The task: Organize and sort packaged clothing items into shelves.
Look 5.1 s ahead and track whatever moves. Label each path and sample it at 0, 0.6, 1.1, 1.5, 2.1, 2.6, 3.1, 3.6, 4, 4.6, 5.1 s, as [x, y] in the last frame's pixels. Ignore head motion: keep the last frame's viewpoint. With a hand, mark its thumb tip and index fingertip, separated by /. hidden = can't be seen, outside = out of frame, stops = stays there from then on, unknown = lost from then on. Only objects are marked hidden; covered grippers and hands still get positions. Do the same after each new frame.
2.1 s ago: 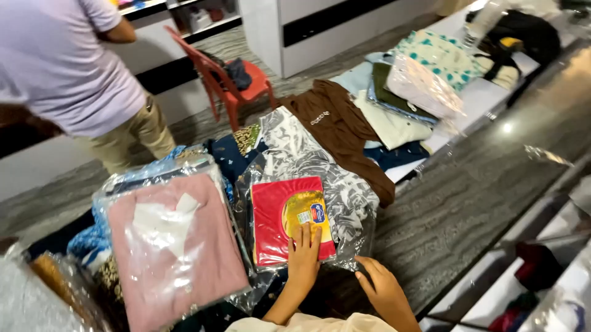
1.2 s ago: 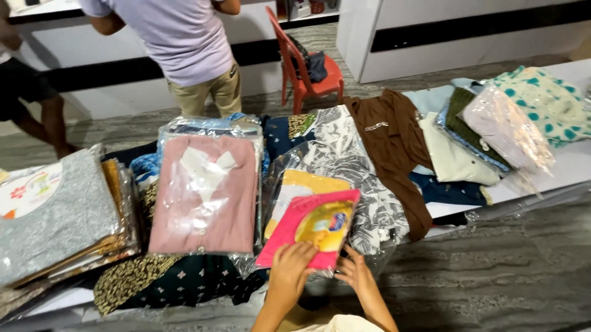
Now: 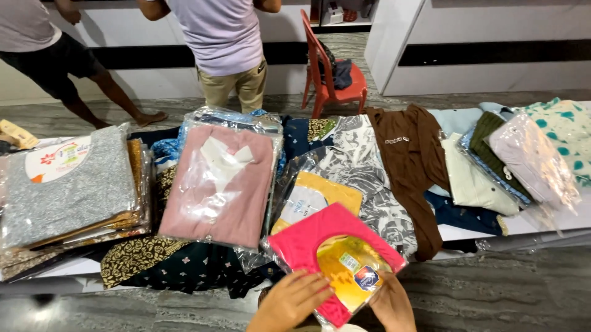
red packaged garment with gold label: [336, 261] [378, 247] [378, 254] [374, 254] [380, 254] [380, 256] [376, 254] [370, 256] [372, 257] [371, 257] [375, 270]
left hand: [315, 303]/[329, 288] [306, 256]/[311, 246] [318, 262]/[328, 274] [316, 268]/[327, 276] [321, 264]/[332, 271] [321, 264]/[333, 268] [317, 261]/[328, 265] [313, 260]/[324, 265] [316, 259]/[326, 262] [315, 258]/[324, 259] [325, 252]/[327, 232]
right hand: [384, 272]/[375, 262] [413, 298]/[398, 285] [408, 302]/[395, 276] [404, 300]/[391, 274] [408, 298]/[396, 274] [407, 297]/[395, 274] [418, 292]/[394, 270] [428, 290]/[411, 270] [430, 290]/[415, 271] [436, 297]/[417, 274] [430, 316]/[414, 299]

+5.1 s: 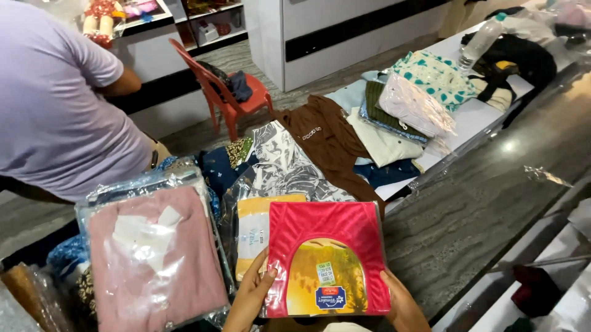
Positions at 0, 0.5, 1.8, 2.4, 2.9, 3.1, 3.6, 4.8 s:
red packaged garment with gold label: [326, 259] [323, 284] outside hidden hidden hidden hidden hidden
left hand: [274, 270]/[270, 249] [269, 265]/[277, 248] outside unknown
right hand: [383, 272]/[368, 264] [371, 327]/[367, 310] outside unknown

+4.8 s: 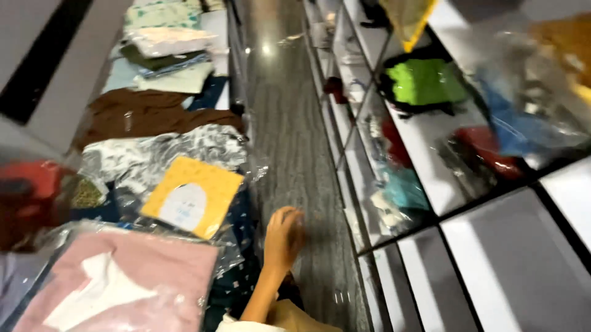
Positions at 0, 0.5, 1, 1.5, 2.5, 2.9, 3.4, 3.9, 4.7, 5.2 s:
yellow packaged garment with white label: [192, 196] [186, 204] [177, 196] [193, 194] [173, 236] [169, 260] outside outside outside outside
left hand: [300, 227]/[301, 213] [228, 228]/[190, 219] [199, 212]/[170, 219] [178, 218]/[165, 230] [207, 270]/[205, 279] outside outside outside outside outside

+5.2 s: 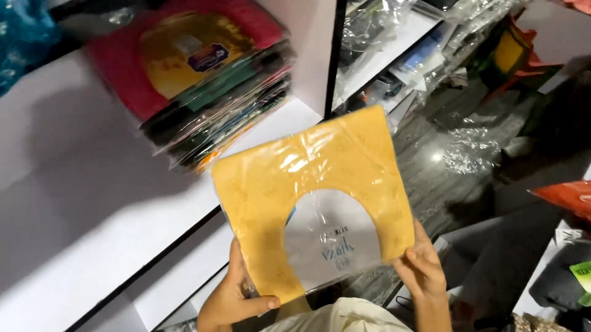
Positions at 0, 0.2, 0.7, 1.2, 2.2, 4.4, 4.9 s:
yellow packaged garment with white label: [314, 205] [272, 160] [196, 36] outside outside hidden hidden
left hand: [275, 297]/[250, 227] [235, 260]/[191, 181] [183, 99]/[114, 62] [178, 38]/[131, 11] [253, 111]/[250, 80] outside outside
right hand: [410, 251]/[401, 214] [378, 182]/[375, 146] [284, 35]/[289, 12] [268, 29]/outside [289, 93]/[284, 77] unknown

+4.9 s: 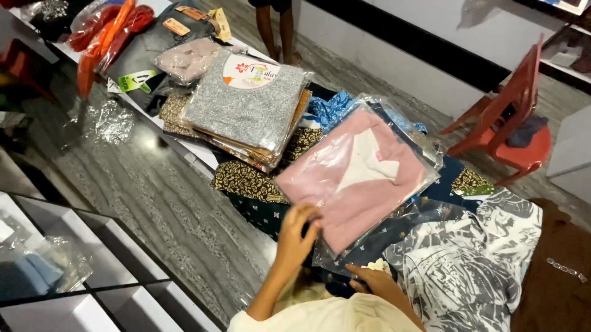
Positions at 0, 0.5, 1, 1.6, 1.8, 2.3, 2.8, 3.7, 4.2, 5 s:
grey packaged garment with flower label: [248, 100] [248, 100] [263, 101] [265, 103] [272, 113] [301, 174] [316, 187] [267, 202] [275, 210] [199, 265]
left hand: [317, 222]/[316, 209] [297, 157]/[289, 129] [298, 161]/[290, 132] [269, 156]/[272, 140] [271, 169]/[276, 154] [318, 246]/[323, 225] [268, 225]/[257, 209] [216, 238]/[227, 221] [218, 272]/[221, 249] outside/[155, 310]
right hand: [352, 283]/[350, 266] [348, 262]/[347, 244] [344, 257]/[344, 240] [340, 255]/[339, 237] [337, 255]/[334, 234] [357, 223]/[350, 203] [353, 231]/[359, 212] [331, 244]/[327, 228] [322, 248]/[322, 237] [281, 219]/[269, 199]

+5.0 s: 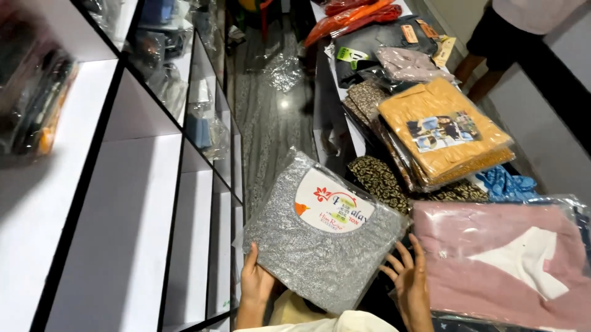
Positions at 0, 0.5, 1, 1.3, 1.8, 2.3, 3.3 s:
grey packaged garment with flower label: [323, 232] [284, 210] [223, 163] [179, 150] [115, 191] [46, 229] outside
left hand: [253, 244]/[266, 231] [227, 241]/[242, 225] [217, 223]/[226, 216] [200, 226]/[206, 211] [94, 309]/[70, 290] outside outside
right hand: [421, 263]/[412, 235] [359, 210]/[347, 202] [293, 144]/[278, 141] [263, 150]/[254, 146] [224, 215]/[214, 204] [132, 188]/[134, 205] [14, 267]/outside

